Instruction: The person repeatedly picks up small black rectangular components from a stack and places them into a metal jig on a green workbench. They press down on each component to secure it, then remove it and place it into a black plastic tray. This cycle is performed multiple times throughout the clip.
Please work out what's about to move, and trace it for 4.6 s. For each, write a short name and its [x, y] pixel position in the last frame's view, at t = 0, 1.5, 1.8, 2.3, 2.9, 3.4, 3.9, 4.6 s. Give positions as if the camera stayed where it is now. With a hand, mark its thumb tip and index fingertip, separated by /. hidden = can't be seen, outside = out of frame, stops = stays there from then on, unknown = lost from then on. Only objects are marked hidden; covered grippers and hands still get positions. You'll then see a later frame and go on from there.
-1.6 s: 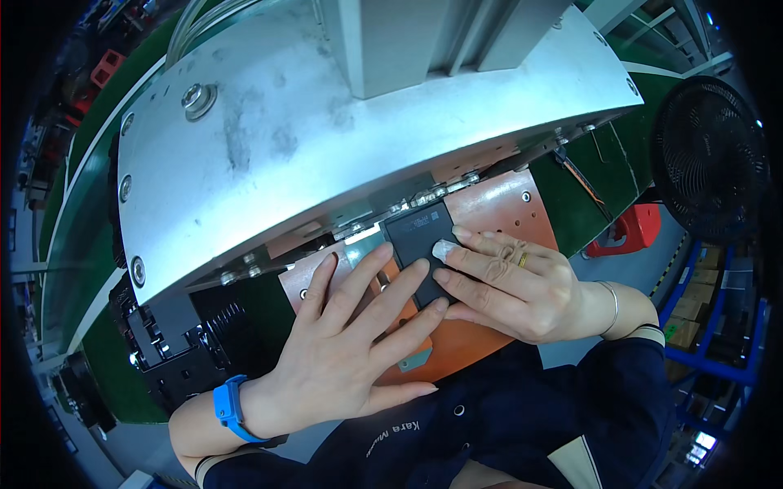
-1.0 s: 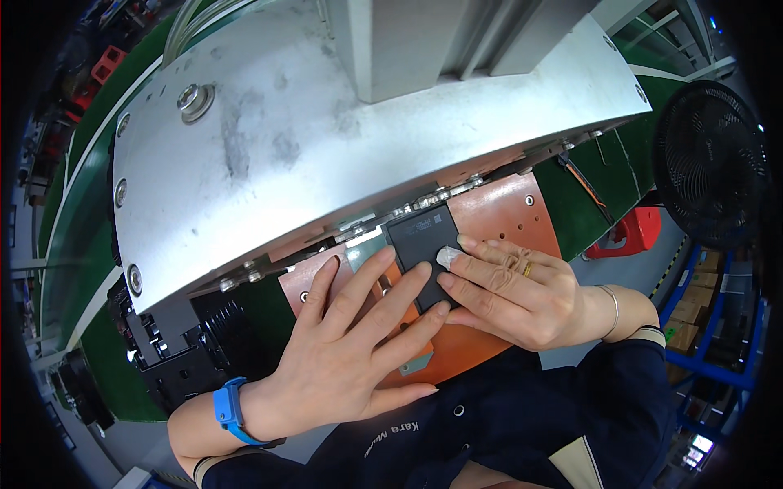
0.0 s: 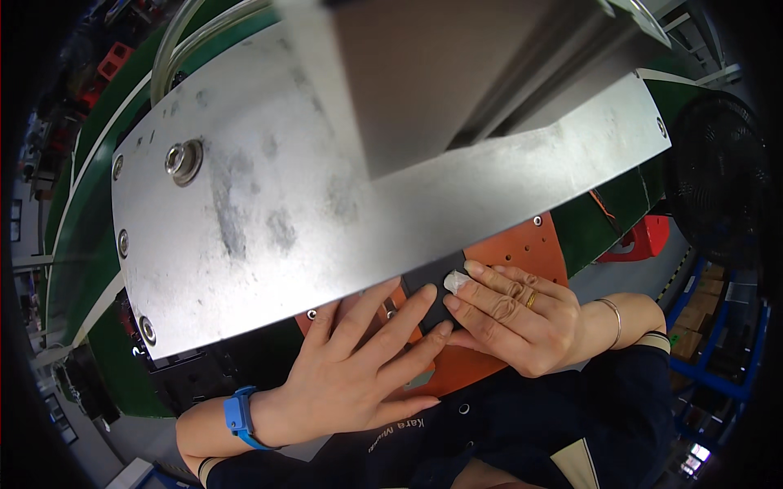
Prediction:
black rectangular battery cell: [434, 287] [390, 342] [371, 317] [375, 325] [375, 325] [368, 325] stops
digital caliper: [599, 202] [599, 202] [565, 157] [606, 253] [566, 304] [558, 303] stops
left hand: [430, 405]/[435, 337] [389, 349]/[396, 323] [381, 322]/[389, 295] [384, 330]/[393, 296] [384, 332]/[394, 300] [379, 333]/[389, 296] [383, 333]/[391, 294] [378, 326]/[385, 296]
right hand: [457, 327]/[461, 299] [590, 188]/[598, 155] [573, 175]/[578, 161] [585, 252]/[611, 204] [539, 291]/[573, 247] [533, 291]/[568, 250] stops

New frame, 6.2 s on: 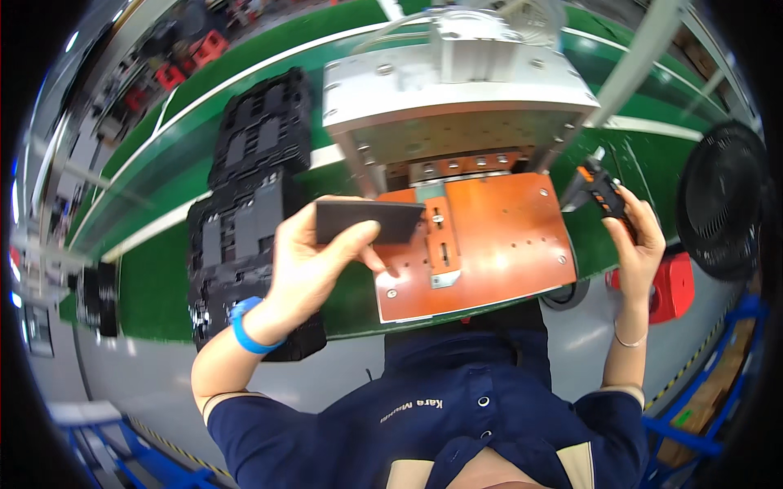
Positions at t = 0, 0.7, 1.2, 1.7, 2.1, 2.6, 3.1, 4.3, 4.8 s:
black rectangular battery cell: [368, 222] [211, 319] [214, 308] [220, 296] stops
digital caliper: [607, 198] [586, 184] [593, 196] stops
black rectangular battery cell: [269, 208] [269, 208] [269, 208] [269, 208] hidden hidden hidden [271, 193] [400, 277]
left hand: [367, 232]/[372, 210] [221, 333]/[211, 306] [229, 334]/[209, 305] [200, 323]/[174, 302] [199, 325]/[178, 303] unknown
right hand: [600, 222]/[614, 189] [590, 191]/[600, 171] [519, 299]/[521, 265] [527, 325]/[520, 297] [533, 326]/[527, 299] [532, 322]/[527, 295] [532, 321]/[528, 296] [528, 286]/[530, 265] [508, 276]/[496, 263]

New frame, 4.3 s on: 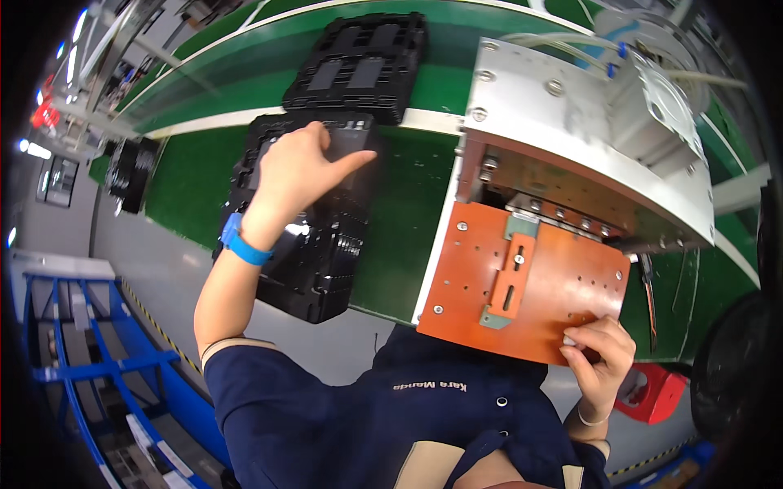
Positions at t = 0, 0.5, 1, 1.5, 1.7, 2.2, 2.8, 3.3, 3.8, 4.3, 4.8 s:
black rectangular battery cell: [346, 144] [451, 311] [539, 292] [538, 299] [537, 298] [534, 299] [534, 300] [534, 301] [535, 297] [537, 278] [530, 294]
left hand: [363, 159]/[316, 152] [433, 313]/[428, 314] [487, 366]/[537, 318] [478, 380]/[532, 329] [480, 380]/[531, 331] [478, 381]/[525, 333] [479, 381]/[527, 333] [477, 380]/[528, 333] [485, 383]/[528, 310] [485, 379]/[522, 297] [488, 375]/[524, 308]
right hand: [557, 349]/[569, 333] [549, 342]/[545, 325] [550, 306]/[561, 323] [554, 287]/[557, 264] [554, 283]/[559, 254] [559, 291]/[565, 263] [545, 293]/[545, 264] [544, 292]/[538, 264] [526, 347]/[542, 316] [534, 321]/[549, 295] [533, 316]/[548, 296]

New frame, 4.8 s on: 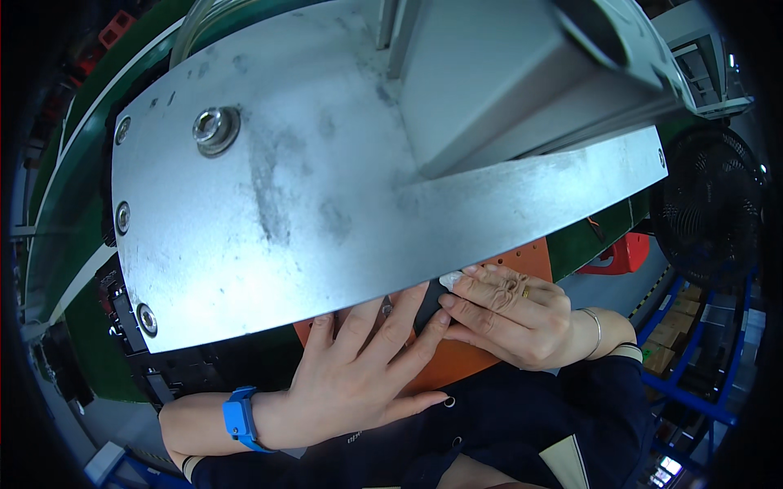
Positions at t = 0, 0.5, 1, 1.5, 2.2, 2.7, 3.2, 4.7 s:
black rectangular battery cell: [161, 387] [161, 387] [161, 387] [161, 387] [161, 387] [161, 387] [161, 387] [122, 174]
black rectangular battery cell: [434, 300] [433, 303] [430, 275] [440, 270] [266, 380] [198, 380] [198, 380] [153, 144]
black plastic tray: [153, 361] [153, 361] [153, 361] [153, 361] [153, 361] [153, 361] [163, 353] [134, 138]
left hand: [439, 400]/[434, 322] [436, 395]/[437, 324] [433, 390]/[436, 319] [437, 385]/[449, 321] [256, 404]/[246, 399] [159, 385]/[141, 381] [136, 388]/[130, 377] [110, 181]/[113, 182]
right hand: [449, 324]/[455, 299] [450, 325]/[458, 300] [452, 326]/[450, 296] [505, 283]/[490, 215] [488, 330]/[495, 291] [496, 308]/[499, 294] [488, 317]/[491, 309] [471, 327]/[476, 319]

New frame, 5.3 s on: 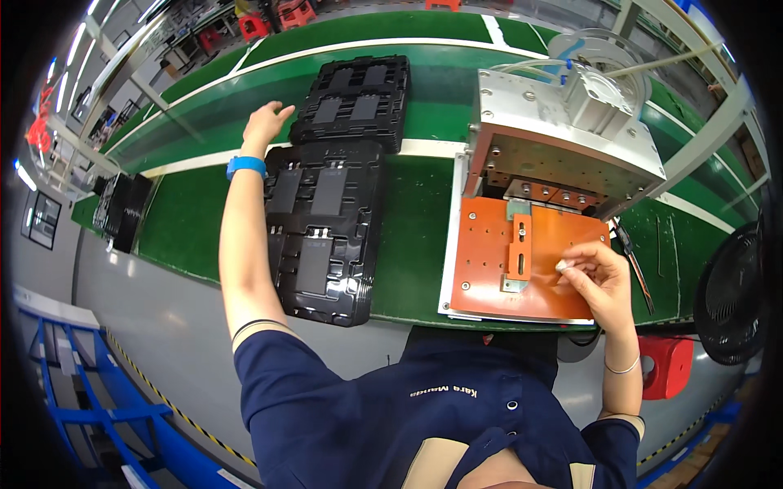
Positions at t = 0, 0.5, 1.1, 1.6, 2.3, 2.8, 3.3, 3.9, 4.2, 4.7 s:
black rectangular battery cell: [329, 191] [328, 194] [322, 191] [420, 261] [561, 262] [538, 276] [537, 277] [537, 279] [534, 278] [533, 245]
black rectangular battery cell: [285, 191] [288, 185] [284, 189] [322, 178] [369, 171] stops
left hand: [291, 111]/[280, 109] [297, 186]/[268, 196] [288, 178]/[269, 193] [315, 163]/[308, 173] [454, 221]/[457, 205] [495, 356]/[539, 296] [489, 359]/[535, 301] [491, 358]/[534, 302] [493, 356]/[530, 296] [496, 337]/[528, 269]
right hand: [562, 270]/[564, 256] [353, 196]/[350, 190] [329, 199]/[330, 192] [443, 270]/[441, 262] [582, 293]/[582, 265] [554, 261]/[551, 243] [558, 259]/[557, 232] [547, 267]/[538, 244] [552, 280]/[555, 249] [538, 287]/[546, 260]

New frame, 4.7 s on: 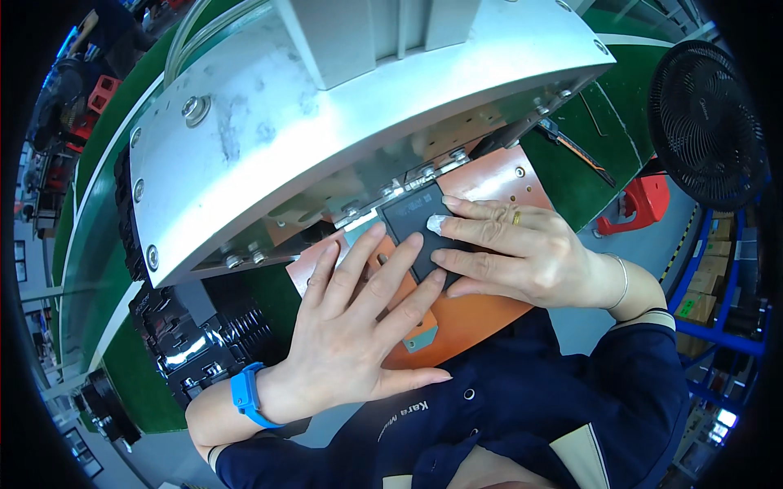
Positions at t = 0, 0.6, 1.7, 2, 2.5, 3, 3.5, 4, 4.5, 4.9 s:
black rectangular battery cell: [426, 235] [425, 236] [438, 237] [438, 286] [149, 333] [166, 341] stops
black rectangular battery cell: [196, 300] [196, 300] [196, 300] [196, 300] [196, 300] [200, 282] [338, 379] [449, 266] [450, 272] [448, 273]
left hand: [442, 376]/[434, 281] [447, 377]/[442, 289] [428, 332]/[436, 278] [420, 308]/[413, 287] [146, 329]/[137, 311] [164, 328]/[141, 313] [141, 344]/[116, 332] [378, 376]/[395, 336] [452, 378]/[472, 308] [450, 378]/[472, 308]
right hand: [460, 292]/[452, 255] [453, 288]/[451, 251] [478, 220]/[470, 173] [468, 279]/[480, 239] [313, 347]/[285, 338] [216, 279]/[199, 276] [378, 355]/[318, 376] [492, 261]/[468, 250] [457, 238]/[440, 219] [463, 235]/[451, 218]

